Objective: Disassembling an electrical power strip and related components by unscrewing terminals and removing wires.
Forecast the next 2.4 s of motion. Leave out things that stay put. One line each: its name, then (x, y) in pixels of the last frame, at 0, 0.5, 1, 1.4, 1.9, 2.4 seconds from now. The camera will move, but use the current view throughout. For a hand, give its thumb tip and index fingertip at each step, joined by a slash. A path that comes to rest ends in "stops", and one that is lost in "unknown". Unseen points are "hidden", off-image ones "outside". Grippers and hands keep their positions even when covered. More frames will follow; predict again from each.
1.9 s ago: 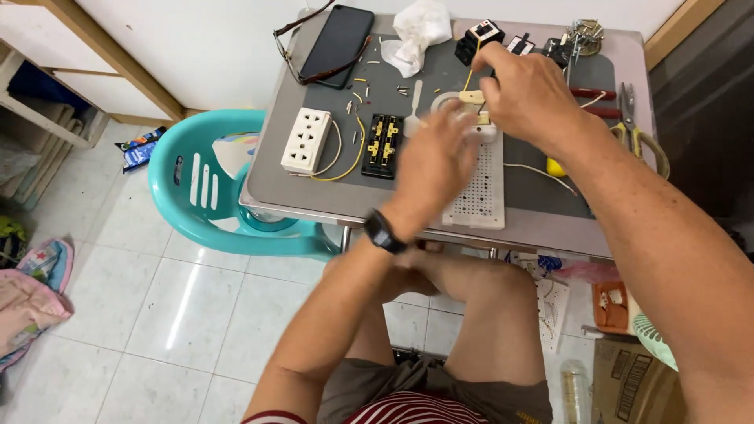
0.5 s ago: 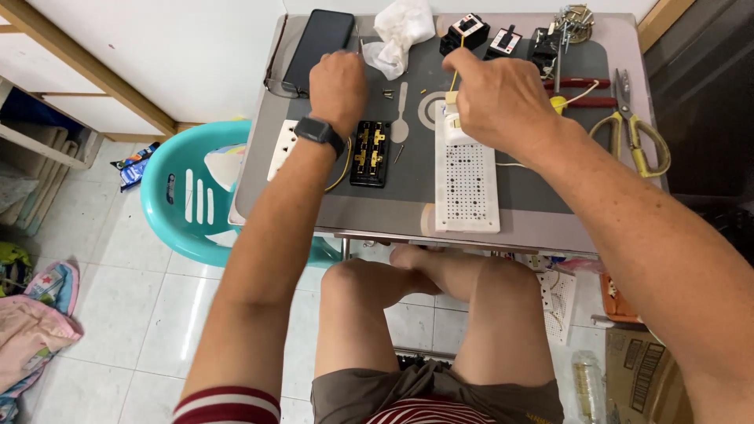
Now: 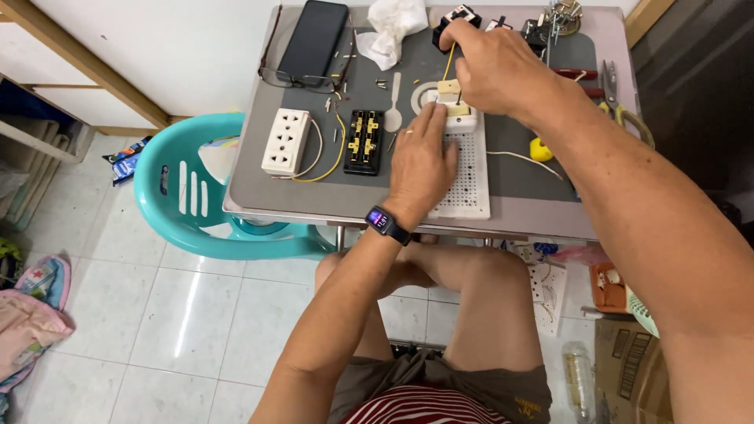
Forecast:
left hand: (453, 144)/(444, 107) (454, 146)/(453, 109) (455, 145)/(452, 107) (453, 144)/(453, 108) (456, 132)/(450, 107) (449, 99)/(449, 112)
right hand: (462, 63)/(447, 46) (472, 71)/(452, 57) (463, 76)/(453, 57) (466, 69)/(453, 49) (462, 62)/(464, 61) (477, 84)/(463, 65)

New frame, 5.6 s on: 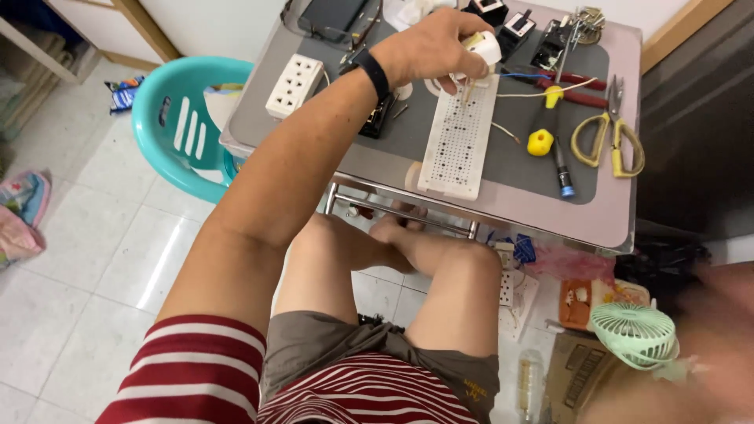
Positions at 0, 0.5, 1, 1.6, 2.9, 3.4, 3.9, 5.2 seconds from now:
white perforated mounting board: (458, 135) (461, 132) (463, 131) (465, 130) (474, 133) (475, 133) (473, 133) (492, 155)
white switch with yellow wire: (481, 51) hidden hidden (416, 14) (388, 58) stops
beige fuse cover: (477, 65) (477, 65) (477, 65) (477, 65) (491, 71) hidden hidden (418, 58)
small black screwdriver: hidden (457, 170) (461, 170) (469, 170) (474, 173) (477, 171) (514, 165) (547, 58)
right hand: (719, 286)/(692, 288) (460, 178)/(456, 178) (466, 178)/(456, 168) (473, 178)/(464, 164) (478, 177)/(472, 167) (479, 177)/(473, 167) (508, 173)/(512, 155) (545, 43)/(537, 64)

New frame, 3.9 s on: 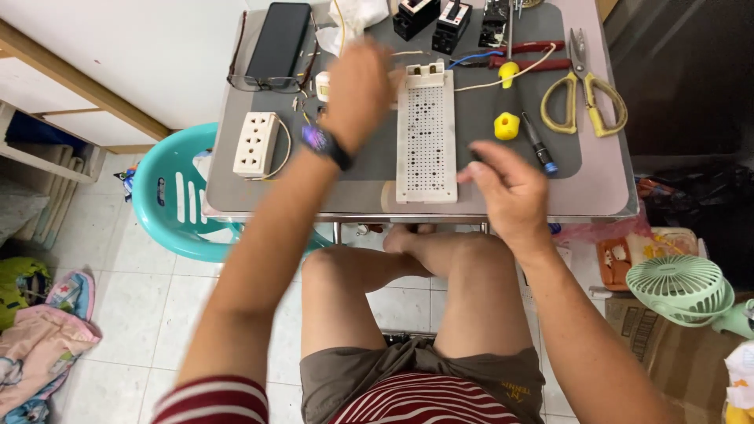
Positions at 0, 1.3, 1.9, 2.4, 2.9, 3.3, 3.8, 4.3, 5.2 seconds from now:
white perforated mounting board: (426, 137) (450, 153) (450, 156) (455, 173) stops
small black screwdriver: (477, 157) (471, 44) (462, 69) (442, 92) (443, 95) (444, 98) hidden hidden hidden
left hand: (407, 76)/(389, 69) (432, 103)/(425, 85) (439, 105)/(429, 81) (438, 120)/(437, 101) stops
right hand: (472, 166)/(472, 147) (463, 31)/(464, 52) (446, 62)/(449, 73) (440, 67)/(432, 71) (434, 73)/(425, 67) (441, 64)/(442, 62) (435, 71)/(431, 70) (441, 81)/(427, 74) (412, 32)/(411, 76)

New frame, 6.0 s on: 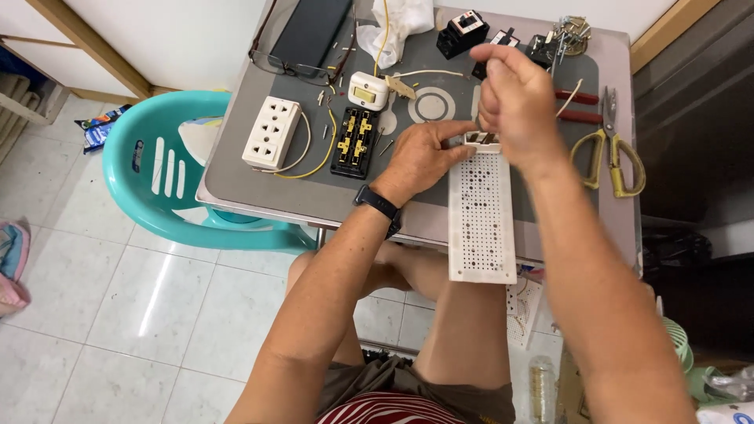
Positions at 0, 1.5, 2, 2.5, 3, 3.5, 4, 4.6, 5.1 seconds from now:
small black screwdriver: hidden (495, 102) (500, 102) (494, 101) (492, 100) (496, 101) (493, 116) (507, 112) (526, 121)
left hand: (472, 150)/(478, 128) (487, 136)/(489, 129) (486, 136)/(488, 128) (482, 132)/(477, 147) (484, 131)/(483, 136) (483, 134)/(478, 144) (483, 133)/(480, 142) (473, 151)/(483, 107) (486, 155)/(499, 116)
right hand: (490, 70)/(472, 59) (485, 108)/(511, 125) (488, 98)/(518, 125) (476, 96)/(518, 130) (469, 99)/(518, 129) (482, 101)/(522, 124) (487, 103)/(518, 123) (505, 111)/(531, 124) (507, 111)/(541, 138)

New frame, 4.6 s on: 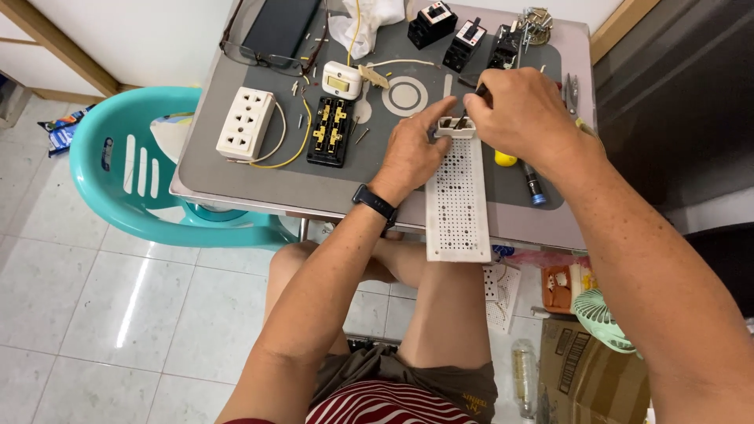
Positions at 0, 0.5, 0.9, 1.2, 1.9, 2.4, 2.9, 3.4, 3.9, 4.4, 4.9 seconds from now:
small black screwdriver: (476, 99) (493, 107) (475, 99) (463, 94) (461, 85) (464, 89) (463, 89) (463, 88) (464, 85) (464, 94) (461, 85)
left hand: (446, 140)/(454, 96) (458, 141)/(468, 103) (457, 141)/(466, 103) (439, 142)/(458, 107) (451, 122)/(457, 113) (453, 123)/(457, 112) (451, 123)/(456, 119) (451, 122)/(453, 120) (453, 122)/(454, 119) (455, 124)/(456, 116) (453, 123)/(453, 122)
right hand: (474, 98)/(499, 110) (475, 97)/(507, 123) (477, 111)/(508, 129) (459, 93)/(475, 108) (452, 84)/(481, 108) (446, 89)/(487, 117) (446, 91)/(483, 113) (446, 89)/(487, 111) (460, 90)/(479, 107) (461, 95)/(481, 114) (454, 83)/(480, 104)

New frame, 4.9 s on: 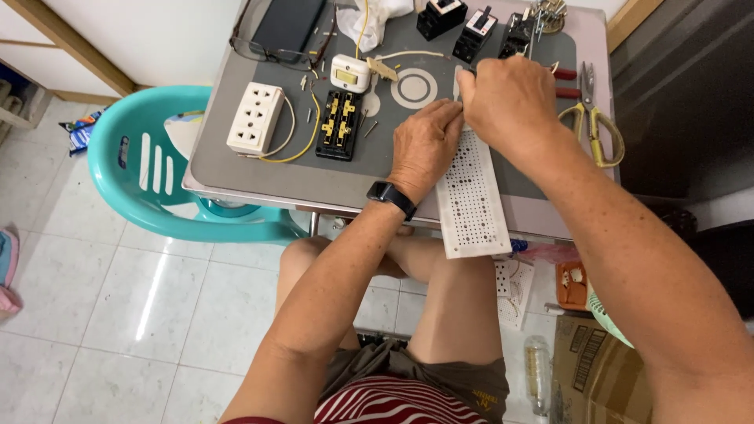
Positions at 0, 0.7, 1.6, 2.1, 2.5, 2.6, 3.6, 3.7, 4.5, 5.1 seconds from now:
left hand: (462, 112)/(463, 110) (460, 109)/(461, 116) (462, 105)/(454, 119) (460, 105)/(450, 122) (463, 106)/(457, 115) (464, 106)/(460, 115) (465, 107)/(456, 122) (463, 107)/(456, 122) (465, 113)/(464, 105) (468, 124)/(465, 104)
right hand: (463, 70)/(491, 91) (470, 72)/(492, 91) (458, 66)/(496, 93) (477, 104)/(487, 113) (459, 70)/(492, 88) (461, 78)/(491, 87) (466, 74)/(482, 87) (472, 77)/(470, 78) (472, 76)/(463, 69) (459, 85)/(462, 69)

